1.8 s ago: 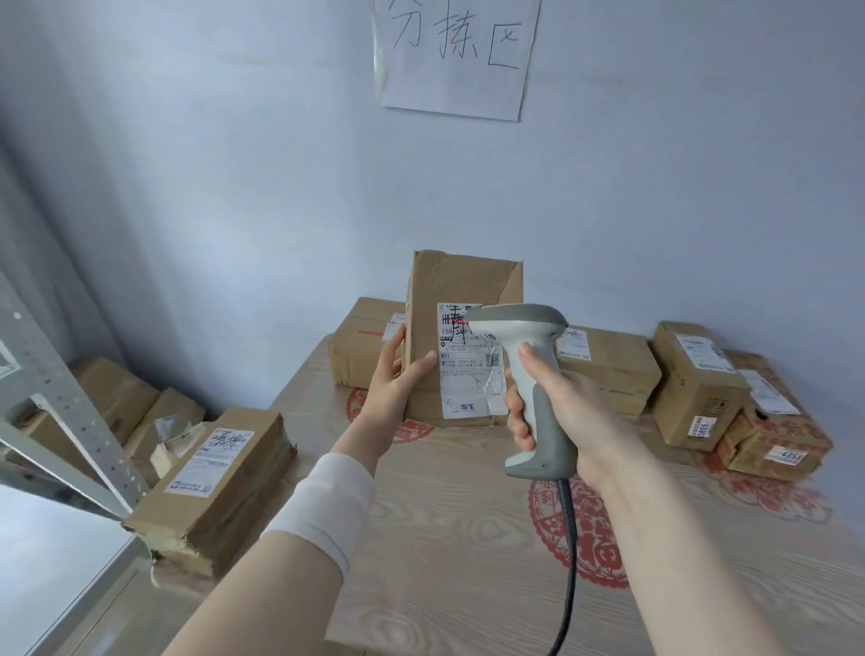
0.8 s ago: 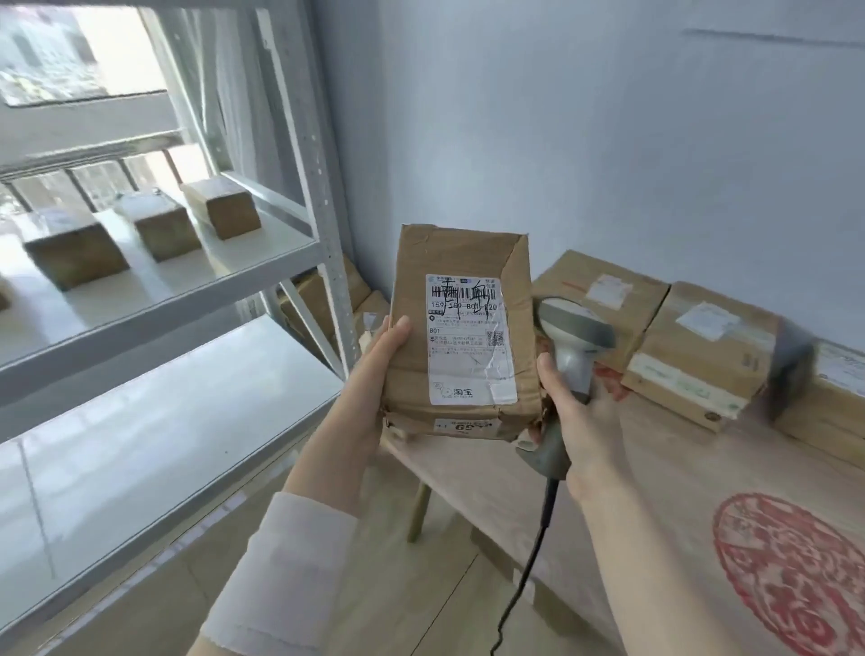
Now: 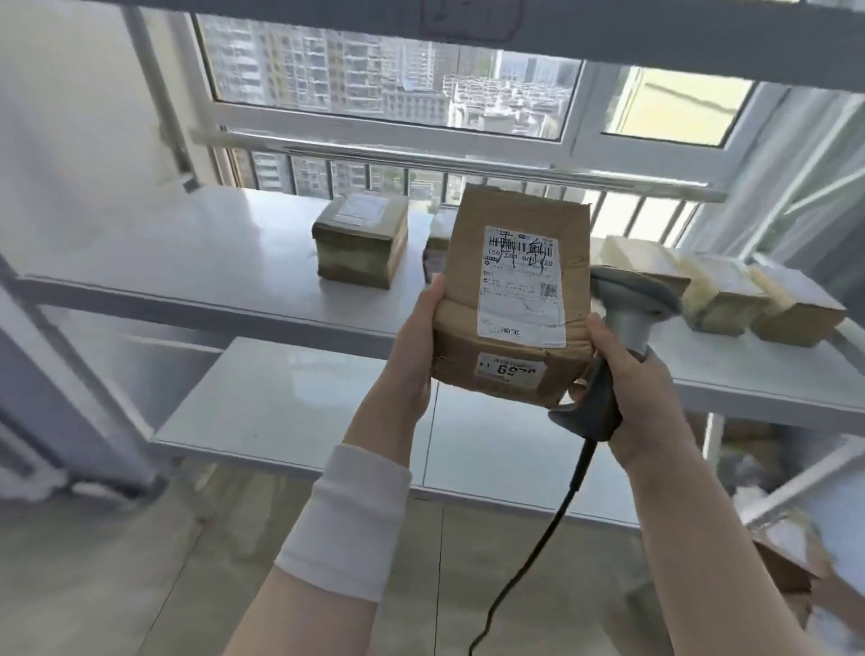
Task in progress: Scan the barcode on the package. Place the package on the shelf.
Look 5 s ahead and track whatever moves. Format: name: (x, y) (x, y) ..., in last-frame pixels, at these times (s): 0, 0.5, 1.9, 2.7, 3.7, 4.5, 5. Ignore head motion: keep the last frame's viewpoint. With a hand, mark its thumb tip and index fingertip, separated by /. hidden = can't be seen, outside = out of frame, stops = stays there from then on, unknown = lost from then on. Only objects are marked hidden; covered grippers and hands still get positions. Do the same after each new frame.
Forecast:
gray corded barcode scanner: (615, 349) (381, 274) (270, 241) (305, 215) (655, 469) outside outside
wide brown cardboard package with 69 sticker: (515, 295) (289, 247) (191, 226) (260, 215) hidden hidden hidden
left hand: (442, 275)/(484, 287) (211, 236)/(255, 245) (188, 241)/(186, 198) (259, 229)/(261, 208) (615, 390)/(629, 388) outside outside
right hand: (582, 314)/(585, 326) (346, 254)/(355, 262) (248, 215)/(263, 239) (304, 205)/(282, 205) (634, 446)/(617, 436) outside outside

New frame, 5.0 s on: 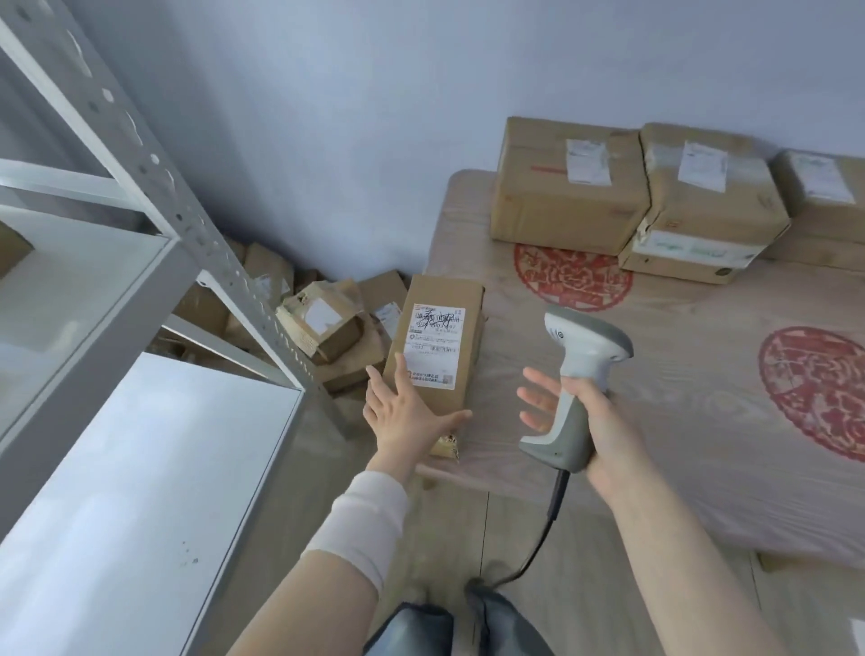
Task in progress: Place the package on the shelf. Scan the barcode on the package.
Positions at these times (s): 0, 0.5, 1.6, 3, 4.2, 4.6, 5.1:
gray corded barcode scanner: (578, 387) (612, 351) (694, 241) (645, 292) hidden hidden hidden
long brown cardboard package with scribbled label: (437, 354) (452, 346) (586, 233) (524, 224) hidden hidden hidden
left hand: (472, 409)/(394, 350) (484, 380)/(378, 335) (617, 333)/(523, 232) (479, 305)/(442, 252) unknown
right hand: (555, 382)/(544, 372) (587, 345)/(577, 342) (655, 223)/(654, 242) (576, 286)/(593, 279) unknown

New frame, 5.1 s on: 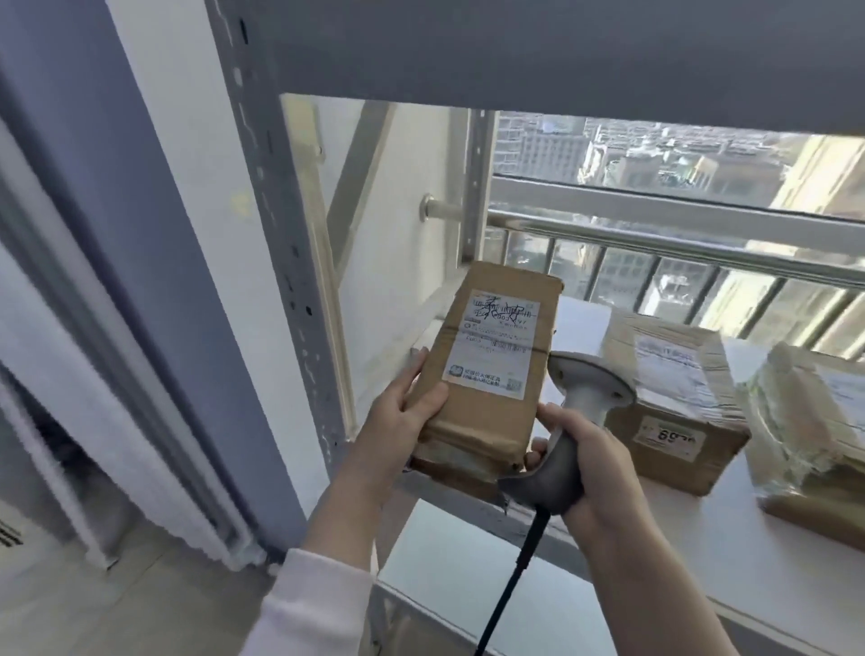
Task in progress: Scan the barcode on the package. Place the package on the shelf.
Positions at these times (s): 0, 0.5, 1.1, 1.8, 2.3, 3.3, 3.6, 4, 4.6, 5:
gray corded barcode scanner: (574, 430) (559, 410) (614, 379) (643, 373) outside hidden hidden hidden hidden hidden
long brown cardboard package with scribbled label: (487, 376) (474, 380) (490, 360) (510, 331) (530, 341) hidden hidden hidden hidden hidden
left hand: (445, 380)/(431, 342) (451, 363)/(435, 337) (496, 404)/(509, 353) (515, 365)/(521, 322) (724, 517)/(724, 501) unknown
right hand: (536, 405)/(535, 404) (528, 391)/(530, 396) (577, 361)/(581, 360) (608, 358)/(601, 356) (794, 495)/(765, 479) unknown

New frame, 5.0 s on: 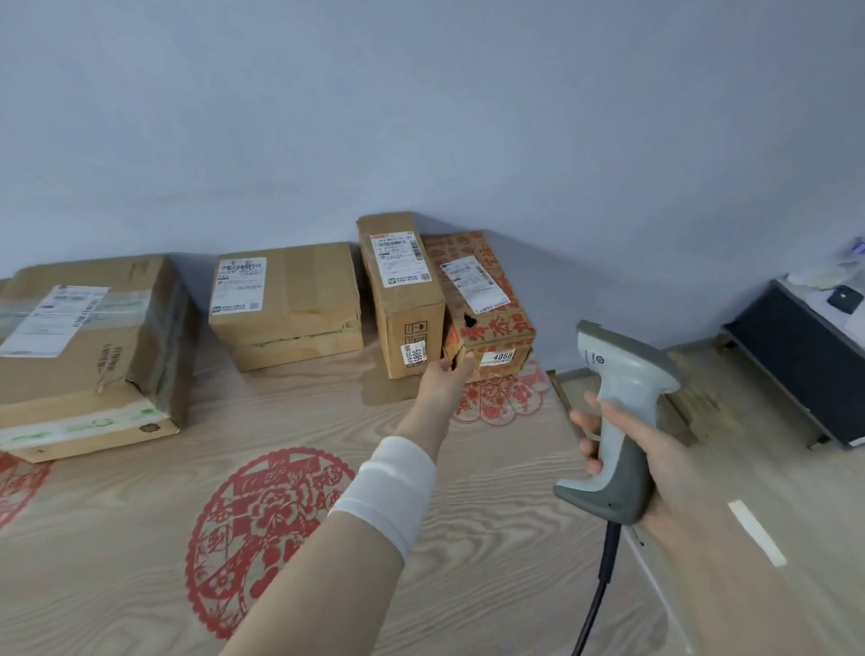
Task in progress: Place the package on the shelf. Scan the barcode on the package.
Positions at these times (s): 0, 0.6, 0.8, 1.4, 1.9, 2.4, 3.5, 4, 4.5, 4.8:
gray corded barcode scanner: (622, 422) (602, 390) (607, 389) (602, 402) (547, 579) outside hidden hidden hidden hidden
red-printed cardboard package with 4068 sticker: (480, 300) (477, 301) (477, 300) (513, 323) (454, 442) (321, 542) hidden hidden hidden hidden
left hand: (472, 351)/(450, 361) (465, 320)/(440, 344) (460, 318)/(447, 342) (479, 366)/(458, 366) (391, 547)/(380, 516) outside unknown
right hand: (594, 407)/(575, 401) (585, 385)/(567, 399) (589, 385)/(572, 398) (588, 384)/(562, 387) (518, 539)/(500, 555) outside unknown

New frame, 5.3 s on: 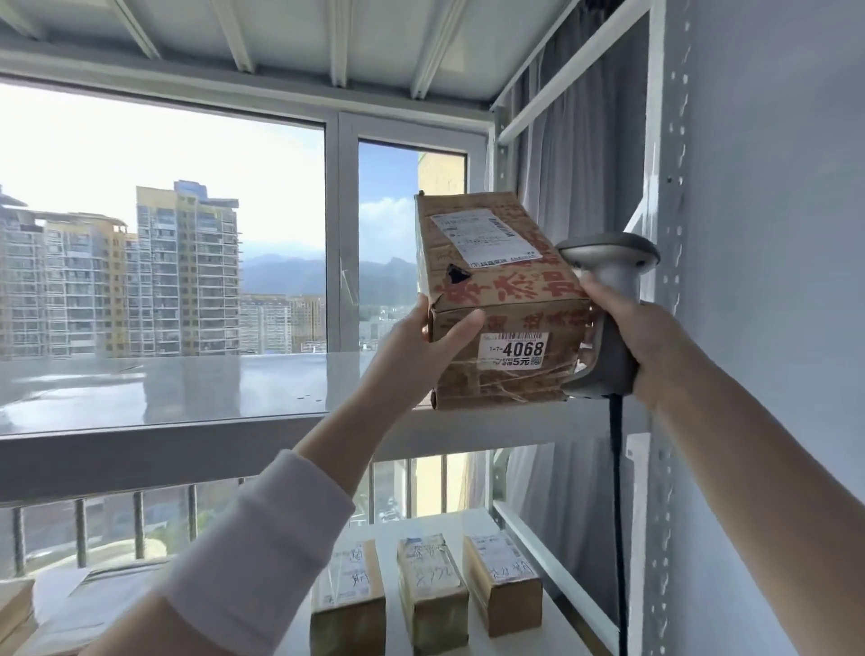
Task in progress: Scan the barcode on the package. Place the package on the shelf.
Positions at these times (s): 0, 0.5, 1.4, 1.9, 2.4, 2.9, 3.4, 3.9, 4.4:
gray corded barcode scanner: (608, 314) (569, 303) (604, 337) (593, 353) (586, 361) (607, 370) (806, 614) hidden hidden
red-printed cardboard package with 4068 sticker: (500, 298) (481, 310) (483, 344) (470, 338) (464, 336) (464, 338) (464, 338) hidden hidden
left hand: (479, 312)/(466, 303) (464, 295)/(450, 310) (499, 329)/(483, 299) (483, 326)/(468, 302) (473, 325)/(461, 303) (476, 324)/(473, 269) (691, 532)/(676, 508) unknown
right hand: (569, 273)/(562, 301) (532, 263)/(531, 295) (576, 307)/(569, 321) (583, 328)/(554, 332) (579, 339)/(549, 352) (588, 350)/(568, 366) (752, 557)/(732, 605) unknown

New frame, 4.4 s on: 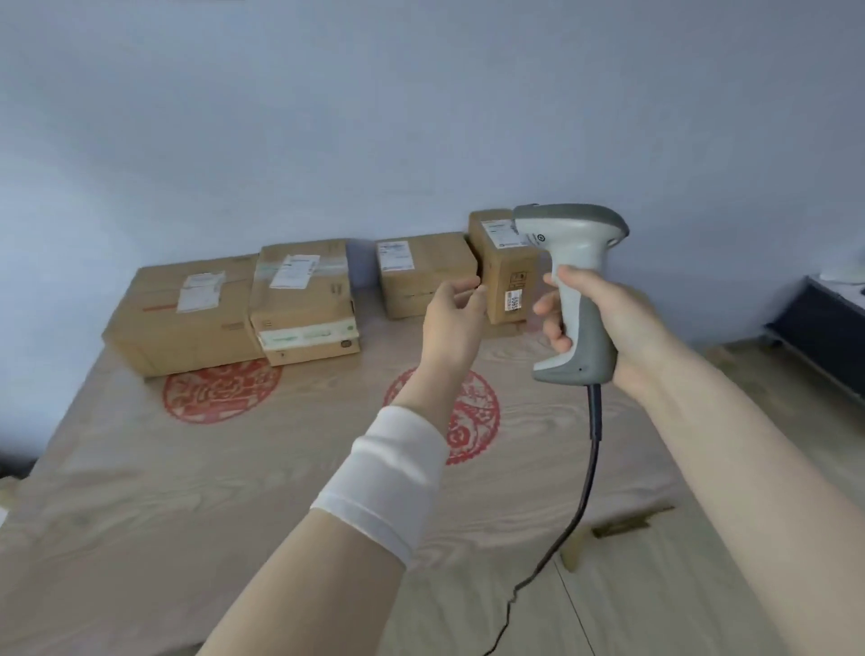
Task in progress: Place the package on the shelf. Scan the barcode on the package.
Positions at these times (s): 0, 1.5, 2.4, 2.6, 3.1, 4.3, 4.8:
gray corded barcode scanner: (577, 292) (588, 235) (606, 235) (608, 232) (619, 237) (124, 254) hidden
narrow brown cardboard package with 6085 sticker: (504, 262) (506, 248) (557, 245) (553, 245) (557, 248) outside hidden
left hand: (482, 287)/(479, 283) (538, 259)/(480, 245) (577, 307)/(513, 250) (577, 312)/(510, 252) (581, 321)/(510, 260) outside unknown
right hand: (550, 268)/(541, 283) (573, 226)/(571, 234) (589, 207)/(582, 229) (589, 206)/(585, 225) (598, 210)/(599, 231) outside/(64, 259) unknown

